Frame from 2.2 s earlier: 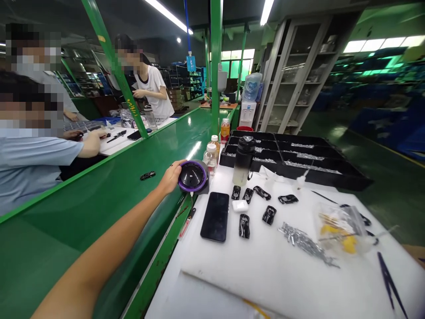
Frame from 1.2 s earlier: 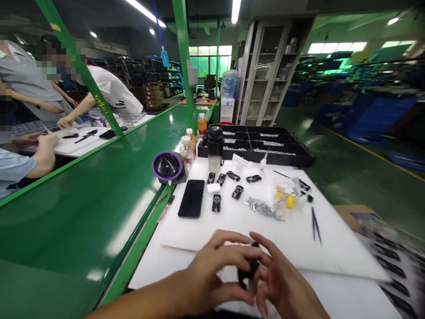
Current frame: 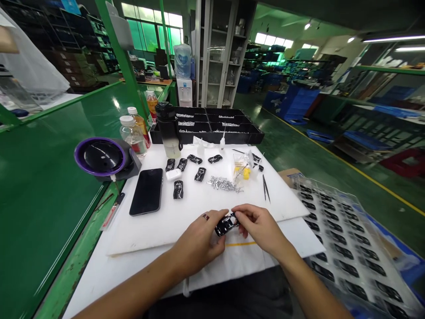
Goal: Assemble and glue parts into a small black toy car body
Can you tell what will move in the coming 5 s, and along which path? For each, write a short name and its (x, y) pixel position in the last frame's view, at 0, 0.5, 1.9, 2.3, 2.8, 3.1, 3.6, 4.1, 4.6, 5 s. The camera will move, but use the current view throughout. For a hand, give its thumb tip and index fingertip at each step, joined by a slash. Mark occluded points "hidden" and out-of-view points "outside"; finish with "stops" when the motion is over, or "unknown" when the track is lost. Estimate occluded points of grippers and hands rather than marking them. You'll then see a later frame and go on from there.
black toy car body: (226, 223) (211, 213) (194, 199) (198, 200) (199, 204) (200, 203) stops
small silver part: hidden (240, 190) (202, 195) (200, 197) (199, 198) (201, 198) stops
left hand: (221, 238)/(231, 215) (216, 223)/(213, 210) (209, 202)/(203, 192) (203, 201)/(207, 197) (200, 196)/(206, 204) (201, 196)/(206, 205) (202, 197)/(207, 204) stops
right hand: (234, 211)/(230, 211) (243, 193)/(239, 191) (205, 195)/(204, 195) (205, 196)/(204, 195) (204, 198)/(204, 202) (205, 199)/(204, 199) (206, 200)/(206, 199) (209, 197)/(205, 199) stops

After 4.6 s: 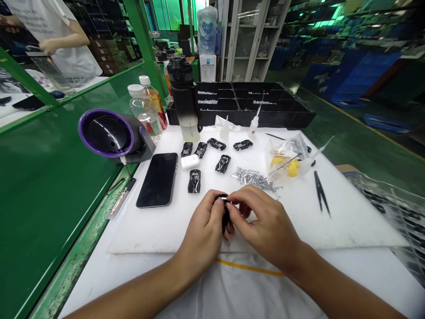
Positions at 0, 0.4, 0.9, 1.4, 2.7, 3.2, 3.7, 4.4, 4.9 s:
black toy car body: (224, 211) (228, 210) (225, 207) (227, 208) (226, 213) (227, 212) (223, 209) (233, 203) (233, 202)
small silver part: (225, 200) (228, 200) (228, 196) (240, 192) (227, 202) (231, 200) (228, 203) (241, 197) (240, 193)
left hand: (227, 195)/(232, 207) (230, 198)/(236, 208) (229, 207)/(237, 206) (230, 204)/(236, 196) (228, 198)/(235, 206) (227, 196)/(234, 207) (231, 204)/(233, 214) (234, 208)/(239, 203) (234, 209)/(244, 196)
right hand: (234, 204)/(228, 206) (237, 200)/(232, 203) (238, 198)/(232, 203) (249, 191)/(245, 194) (237, 206)/(230, 211) (235, 205)/(231, 201) (235, 205)/(235, 207) (241, 198)/(247, 196) (240, 198)/(247, 194)

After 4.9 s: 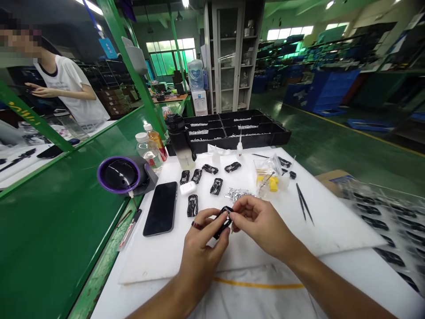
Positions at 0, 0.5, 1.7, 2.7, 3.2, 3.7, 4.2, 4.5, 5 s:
black toy car body: (222, 222) (221, 219) (223, 229) (225, 234) (226, 232) (226, 232) (226, 235) (232, 247) (233, 260)
left hand: (225, 228)/(231, 215) (222, 226)/(233, 212) (223, 233)/(232, 222) (227, 237)/(235, 228) (227, 236)/(235, 228) (227, 237)/(235, 228) (227, 235)/(235, 228) (232, 252)/(242, 241) (230, 268)/(245, 255)
right hand: (227, 217)/(233, 212) (228, 215)/(228, 208) (242, 212)/(238, 194) (286, 247)/(301, 269) (296, 239)/(276, 223) (304, 263)/(300, 282) (300, 284)/(305, 303) (302, 297)/(307, 312) (306, 283)/(315, 303)

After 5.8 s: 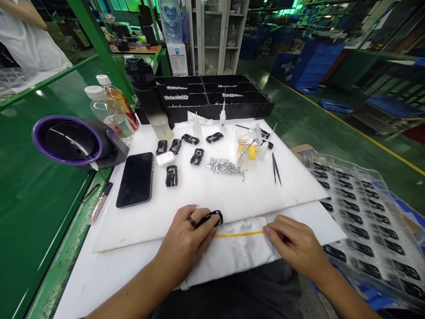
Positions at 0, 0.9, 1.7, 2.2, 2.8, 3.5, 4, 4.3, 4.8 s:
black tweezers: (276, 168) (276, 168) (274, 194) (256, 215) (255, 222) (261, 222) (259, 229) (260, 227) (256, 219)
right hand: (267, 227)/(268, 237) (280, 147)/(284, 145) (263, 190)/(262, 185) (238, 210)/(234, 210) (234, 214)/(226, 211) (241, 218)/(235, 218) (237, 222)/(230, 222) (236, 220)/(230, 221) (237, 214)/(232, 210)

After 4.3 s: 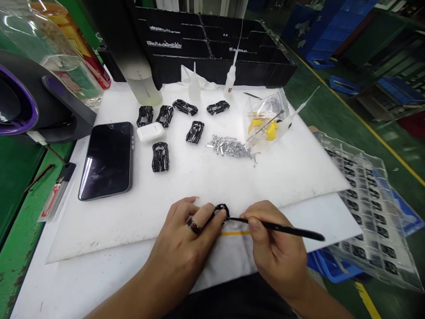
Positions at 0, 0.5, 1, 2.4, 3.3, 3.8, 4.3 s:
black tweezers: (277, 228) (274, 218) (267, 209) (288, 151) stops
white glue bottle with long nozzle: (284, 128) (284, 128) (284, 128) (338, 184) (291, 199) (288, 199) hidden
right hand: (250, 221)/(242, 223) (251, 213)/(246, 209) (251, 206)/(245, 206) (325, 169)/(303, 165) (288, 188)/(269, 200) (284, 189)/(268, 202) unknown

